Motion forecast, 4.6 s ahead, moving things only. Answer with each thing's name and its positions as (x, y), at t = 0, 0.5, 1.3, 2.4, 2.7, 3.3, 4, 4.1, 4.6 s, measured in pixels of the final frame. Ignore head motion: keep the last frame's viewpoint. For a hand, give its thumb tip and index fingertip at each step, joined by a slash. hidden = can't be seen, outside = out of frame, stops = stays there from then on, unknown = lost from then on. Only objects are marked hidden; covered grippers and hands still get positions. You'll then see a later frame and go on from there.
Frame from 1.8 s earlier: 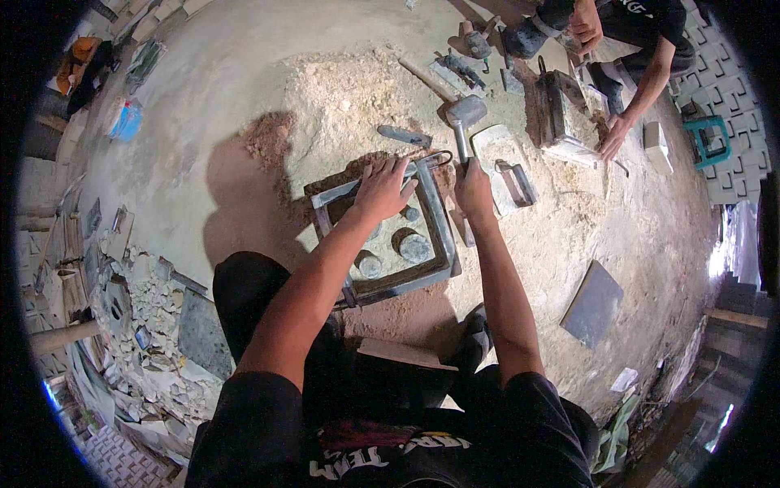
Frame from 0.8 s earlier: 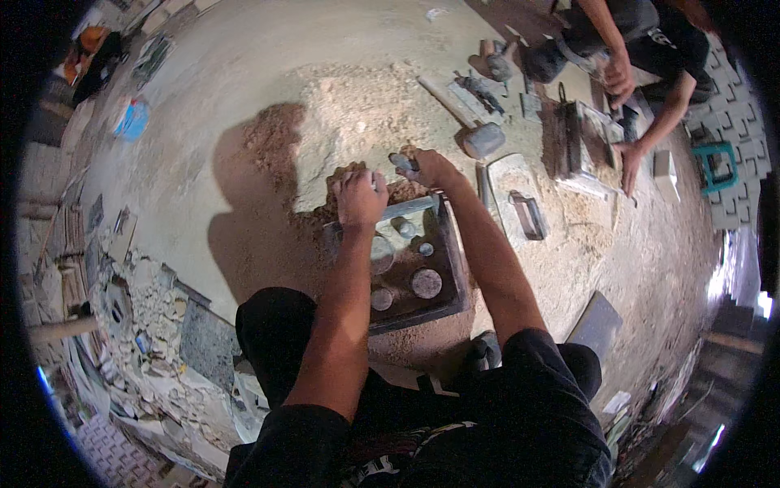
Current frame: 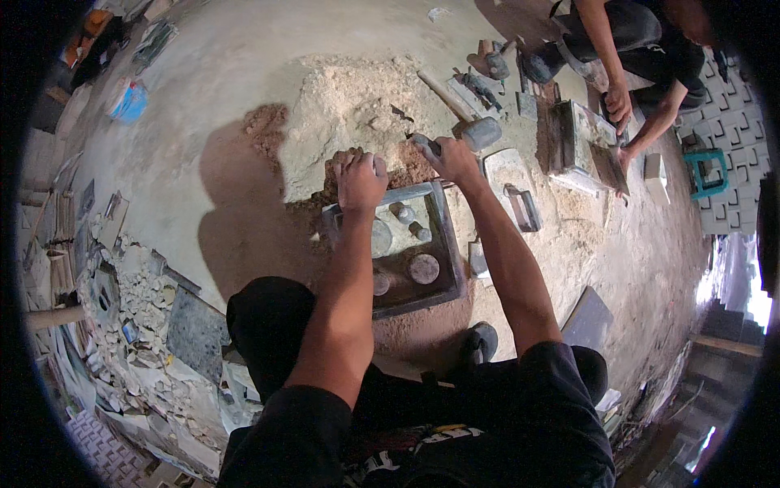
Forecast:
square metal block mold: (396, 249) (396, 249) (396, 249) (396, 249) (396, 249) (396, 249) (396, 249) (396, 249) (382, 230)
flat-bladed trowel: (412, 134) (421, 106) (406, 126) (460, 230) (465, 241) (472, 280) (494, 203) (476, 181) (463, 186)
left hand: (379, 158)/(372, 161) (377, 158)/(367, 158) (379, 157)/(372, 159) (428, 155)/(421, 142) (456, 186)/(446, 164) (463, 253)/(453, 218) (370, 193)/(359, 178) (323, 191)/(314, 187) (310, 224)/(309, 231)
right hand: (424, 150)/(439, 152) (429, 138)/(445, 128) (415, 142)/(418, 144) (470, 238)/(469, 253) (468, 250)/(475, 254) (468, 296)/(478, 289) (482, 234)/(500, 237) (471, 218)/(486, 225) (446, 216)/(457, 219)

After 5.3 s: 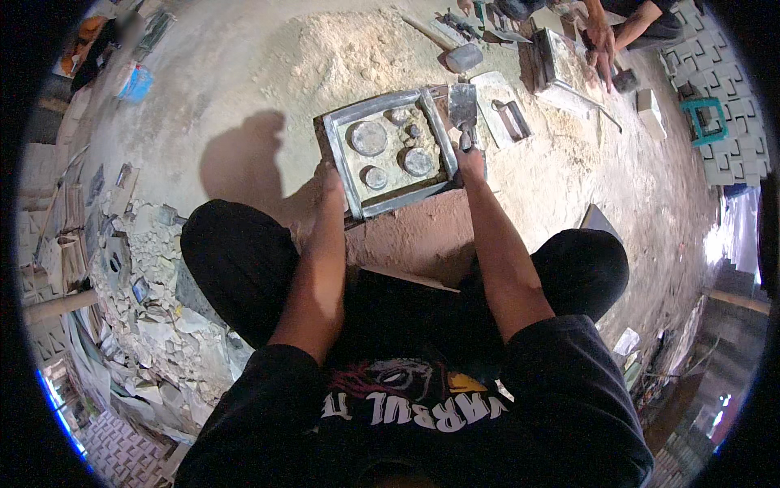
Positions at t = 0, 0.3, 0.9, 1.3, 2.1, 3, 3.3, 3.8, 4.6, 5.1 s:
square metal block mold: (389, 151) (395, 150) (384, 151) (386, 148) (400, 149) (400, 150) (403, 149) (397, 147) (305, 154) (226, 151)
flat-bladed trowel: (464, 117) (474, 123) (458, 129) (462, 136) (462, 95) (460, 84) (474, 100) (466, 118) (398, 145) (323, 147)
left hand: (330, 157)/(344, 157) (335, 155)/(353, 152) (329, 150)/(345, 159) (317, 152)/(324, 164) (346, 119)/(342, 132) (347, 124)/(343, 135) (327, 143)/(332, 156) (340, 156)/(342, 170) (253, 208)/(264, 214) (247, 217)/(265, 222)
right hand: (452, 146)/(466, 150) (459, 148)/(472, 155) (462, 149)/(468, 153) (457, 160)/(457, 160) (451, 131)/(465, 139) (451, 123)/(467, 130) (458, 133)/(467, 144) (459, 152)/(457, 147) (372, 188)/(382, 174) (292, 188)/(312, 174)

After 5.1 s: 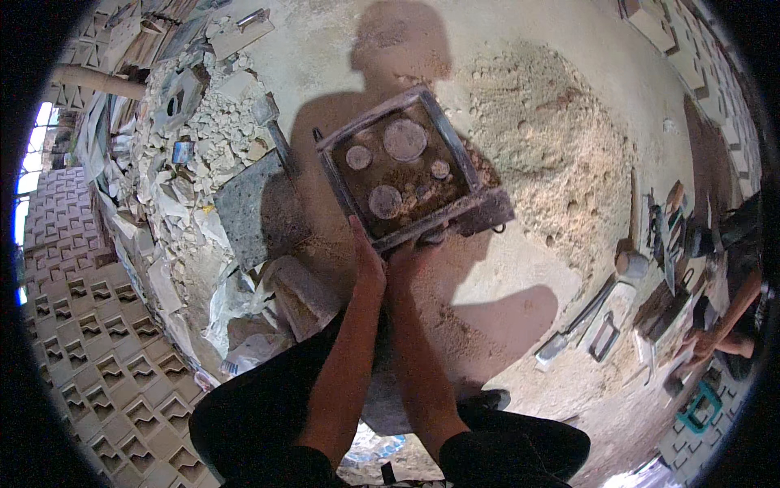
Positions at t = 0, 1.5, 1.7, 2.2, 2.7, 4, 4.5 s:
square metal block mold: (397, 171) (375, 36) stops
flat-bladed trowel: (473, 217) (546, 328) (543, 417) (510, 487) (460, 437) (457, 414) (466, 413)
black square board seat: (385, 396) (385, 396) (385, 396) (385, 396) (385, 396) (400, 398) (394, 413)
left hand: (350, 217)/(357, 218) (444, 254)/(434, 246) (474, 385)/(468, 355) outside (348, 414)/(325, 386) (384, 366)/(374, 343) (373, 380)/(379, 377)
right hand: (414, 227)/(439, 226) (495, 367)/(499, 364) (483, 441)/(471, 448) outside (432, 446)/(433, 439) (444, 416)/(433, 402) (445, 422)/(433, 408)

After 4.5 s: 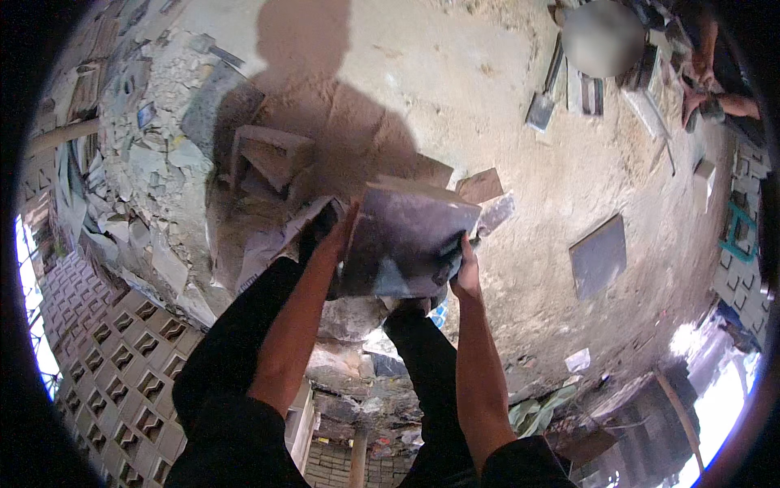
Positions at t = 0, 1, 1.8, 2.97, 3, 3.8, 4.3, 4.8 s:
flat-bladed trowel: (487, 222) hidden hidden hidden hidden outside outside outside
black square board seat: (406, 244) hidden hidden hidden hidden outside outside outside

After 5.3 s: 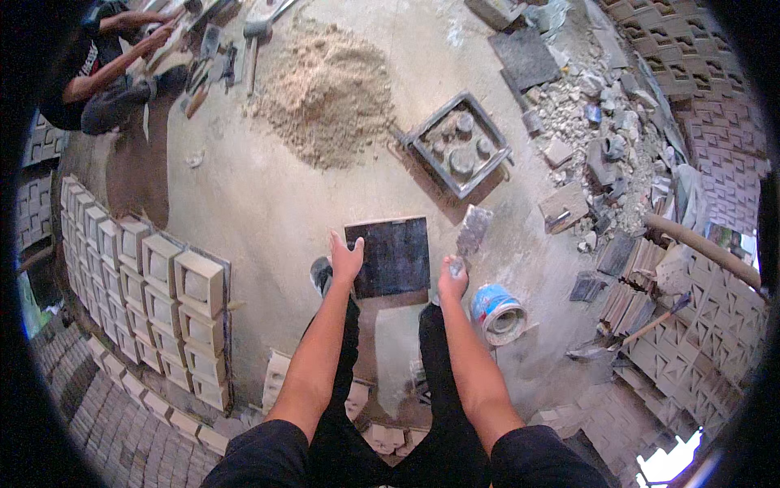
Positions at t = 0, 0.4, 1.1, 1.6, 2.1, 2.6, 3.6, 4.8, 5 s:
square metal block mold: (459, 144) (459, 144) (462, 140) (462, 139) (454, 136) (419, 136) (413, 121) (422, 133) (422, 133)
flat-bladed trowel: (470, 239) (513, 205) (508, 105) hidden hidden hidden (464, 108) (415, 66) (415, 52)
left hand: (364, 241)/(331, 230) (392, 163)/(372, 154) (418, 148)/(427, 155) (439, 152)/(411, 157) (426, 139)/(400, 134) (388, 137)/(368, 133) (392, 115)/(386, 113) (392, 126)/(381, 118) (391, 124)/(379, 118)
right hand: (446, 257)/(451, 258) (490, 206)/(488, 215) (507, 125)/(508, 128) (503, 141)/(500, 145) (493, 149)/(490, 150) (458, 152)/(460, 153) (464, 138)/(467, 141) (433, 78)/(445, 70) (439, 70)/(439, 61)

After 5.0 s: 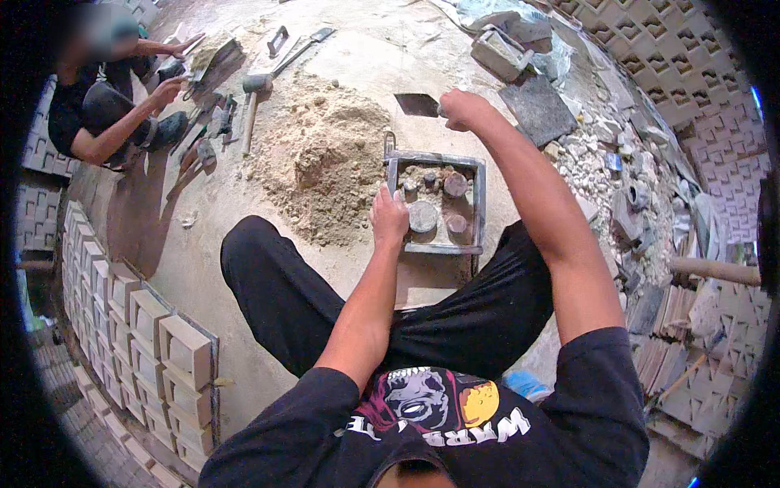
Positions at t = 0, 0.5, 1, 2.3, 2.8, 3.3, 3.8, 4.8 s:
flat-bladed trowel: (423, 106) (419, 103) (454, 120) (505, 149) (462, 129) (339, 161) (335, 144) (424, 208)
left hand: (398, 195)/(385, 188) (390, 194)/(379, 188) (417, 184)/(404, 165) (424, 182)/(431, 170) (400, 182)/(402, 169) (307, 141)/(305, 143) (289, 133)/(289, 130) (418, 201)/(407, 179)
right hand: (451, 127)/(450, 117) (434, 115)/(444, 109) (494, 132)/(493, 121) (525, 162)/(540, 152) (480, 146)/(501, 135) (358, 173)/(369, 173) (340, 157)/(357, 159) (423, 243)/(444, 230)

